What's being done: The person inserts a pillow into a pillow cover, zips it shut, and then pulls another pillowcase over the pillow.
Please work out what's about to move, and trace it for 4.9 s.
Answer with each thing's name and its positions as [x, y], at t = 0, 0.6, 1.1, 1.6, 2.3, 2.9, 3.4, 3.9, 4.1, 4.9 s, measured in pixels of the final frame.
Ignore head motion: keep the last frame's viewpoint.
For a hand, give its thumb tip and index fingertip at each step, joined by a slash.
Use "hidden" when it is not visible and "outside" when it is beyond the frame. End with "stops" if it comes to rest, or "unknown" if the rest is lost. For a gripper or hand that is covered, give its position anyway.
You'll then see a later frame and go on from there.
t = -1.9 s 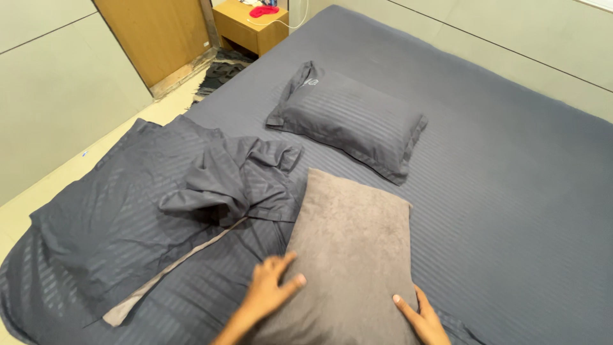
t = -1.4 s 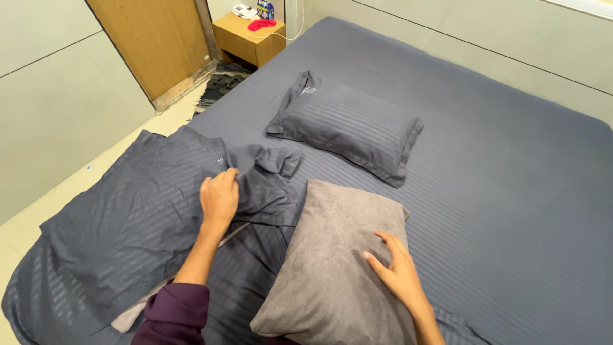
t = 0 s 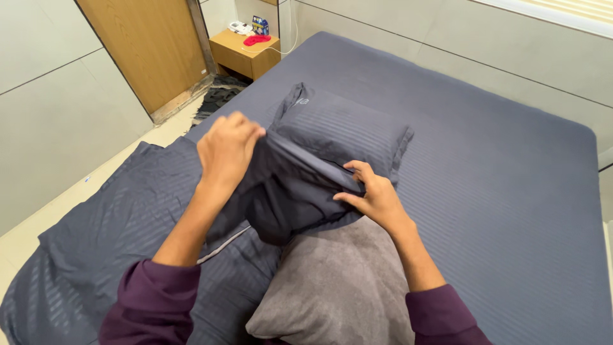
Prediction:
dark gray striped pillowcase: [287, 192] [331, 177] [334, 203] [327, 204] [277, 223] [258, 222] [300, 220] [296, 210] [313, 158] [357, 154]
left hand: [266, 135]/[258, 135] [272, 117]/[266, 111] [334, 188]/[334, 184] [354, 224]/[353, 194] [252, 213]/[266, 210] [187, 220]/[200, 210] [296, 224]/[299, 182] [254, 183]/[255, 173] [269, 113]/[269, 106] [303, 185]/[305, 174]
right hand: [341, 197]/[350, 166] [413, 173]/[408, 170] [363, 223]/[363, 199] [348, 218]/[343, 212] [302, 215]/[300, 210] [330, 179]/[327, 170] [322, 216]/[322, 205] [367, 199]/[368, 198] [389, 144]/[390, 146] [399, 205]/[408, 199]

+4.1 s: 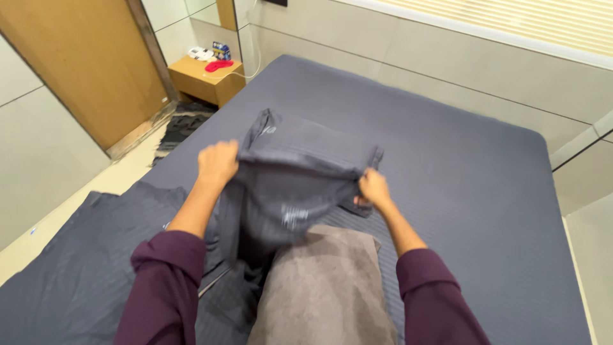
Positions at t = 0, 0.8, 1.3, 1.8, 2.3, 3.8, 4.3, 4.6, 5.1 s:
taupe suede pillow: [323, 292] [323, 292] [331, 306] [329, 340] [324, 319] [333, 320] [326, 310] stops
dark gray striped pillowcase: [285, 199] [332, 186] [333, 198] [326, 219] [331, 210] [336, 215] [327, 210] stops
left hand: [232, 157]/[231, 150] [278, 225]/[279, 212] [280, 255]/[275, 247] [270, 287]/[262, 280] [261, 230]/[258, 222] [291, 260]/[293, 250] [292, 268]/[294, 266] [288, 260]/[292, 256] [276, 260]/[275, 251]
right hand: [363, 175]/[365, 176] [381, 236]/[389, 228] [372, 275]/[381, 275] [380, 300]/[393, 288] [286, 281]/[296, 260] [308, 270]/[319, 256] [311, 250]/[311, 237] [339, 236]/[337, 228] [387, 257]/[388, 254]

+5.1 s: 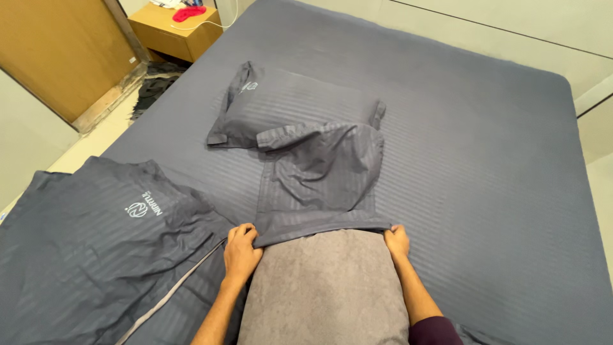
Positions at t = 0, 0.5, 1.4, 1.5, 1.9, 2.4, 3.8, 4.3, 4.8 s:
taupe suede pillow: [324, 287] [324, 287] [329, 291] [328, 291] [325, 293] [326, 293] [332, 288] [330, 293] [337, 313]
dark gray striped pillowcase: [320, 182] [321, 184] [323, 182] [325, 182] [325, 183] [326, 188] [329, 191] [328, 191] [332, 217]
left hand: [259, 245]/[258, 235] [255, 241]/[257, 235] [259, 252]/[270, 254] [256, 256]/[269, 258] [267, 243]/[270, 255] [267, 265]/[258, 267] [267, 255]/[271, 243] [290, 242]/[291, 233] [294, 288]/[289, 284]
right hand: [386, 231]/[387, 227] [383, 252]/[388, 244] [399, 267]/[409, 259] [403, 268]/[415, 263] [379, 271]/[388, 265] [399, 268]/[410, 265] [409, 269]/[410, 256] [392, 264]/[400, 261] [411, 286]/[417, 284]

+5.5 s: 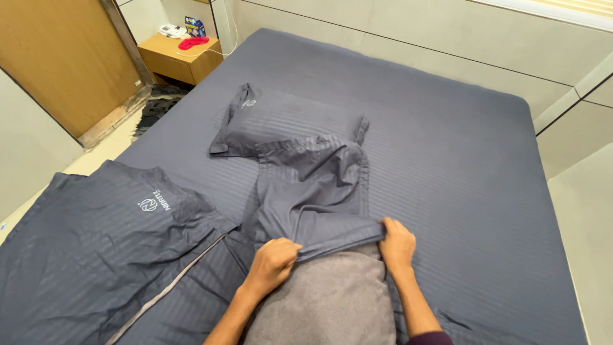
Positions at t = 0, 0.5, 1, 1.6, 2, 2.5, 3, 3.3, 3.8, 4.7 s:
taupe suede pillow: [324, 295] [316, 296] [325, 303] [322, 307] [320, 303] [318, 302] [315, 302] [316, 299] [317, 298] [309, 300]
left hand: [292, 259]/[288, 260] [264, 251]/[270, 238] [346, 259]/[345, 223] [362, 269]/[359, 270] [355, 265]/[360, 258] [354, 264]/[358, 255] [255, 253]/[251, 242] [255, 241]/[256, 240] [256, 259]/[258, 247] [239, 236]/[239, 217]
right hand: [384, 235]/[382, 222] [391, 284]/[391, 279] [375, 251]/[375, 240] [390, 268]/[392, 257] [366, 313]/[371, 303] [373, 310]/[381, 302] [380, 266]/[395, 244] [368, 260]/[368, 243] [378, 268]/[381, 262] [385, 249]/[383, 240]

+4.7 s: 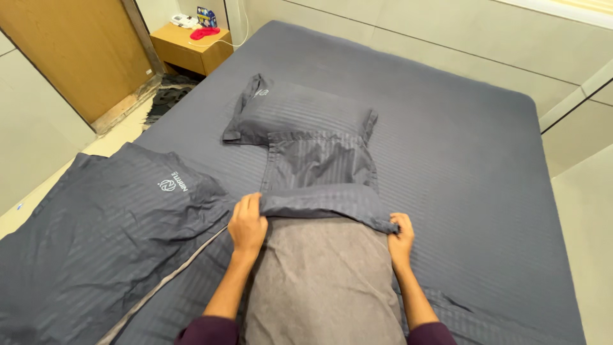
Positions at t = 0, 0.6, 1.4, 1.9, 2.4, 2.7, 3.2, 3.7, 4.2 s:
taupe suede pillow: [323, 276] [326, 282] [325, 292] [328, 303] [325, 302] [327, 294] [327, 305] [320, 297] [322, 294]
dark gray striped pillowcase: [320, 182] [317, 188] [320, 200] [320, 209] [322, 208] [324, 203] [317, 212] [316, 209] [319, 213]
left hand: [258, 215]/[259, 197] [285, 241]/[289, 232] [277, 255]/[280, 243] [265, 277]/[267, 263] [278, 247]/[272, 243] [301, 235]/[300, 233] [295, 251]/[296, 247] [260, 230]/[253, 227] [250, 255]/[250, 266]
right hand: [394, 233]/[393, 224] [360, 225]/[361, 218] [385, 261]/[383, 246] [393, 277]/[394, 267] [385, 259]/[384, 248] [355, 234]/[355, 232] [363, 247]/[360, 246] [372, 245]/[371, 244] [386, 256]/[378, 264]

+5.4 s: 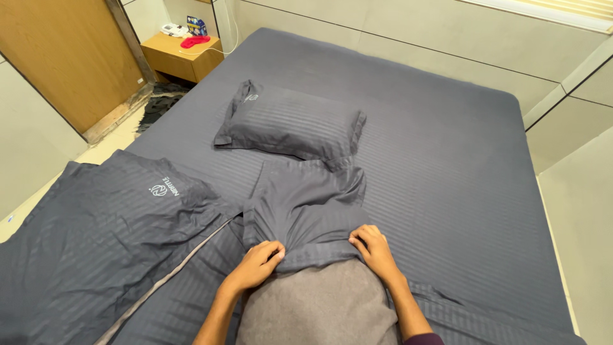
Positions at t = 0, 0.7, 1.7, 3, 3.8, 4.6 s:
dark gray striped pillowcase: [306, 216] [307, 224] [306, 228] [302, 220] [304, 227] [301, 227]
left hand: [282, 253]/[279, 254] [265, 260]/[262, 256] [255, 251]/[254, 249] [269, 243]/[267, 241] [260, 241]/[254, 228] [245, 239]/[243, 239]
right hand: [350, 241]/[352, 239] [358, 253]/[361, 240] [365, 247]/[366, 251] [348, 241]/[350, 239] [356, 245]/[355, 232] [363, 244]/[355, 251]

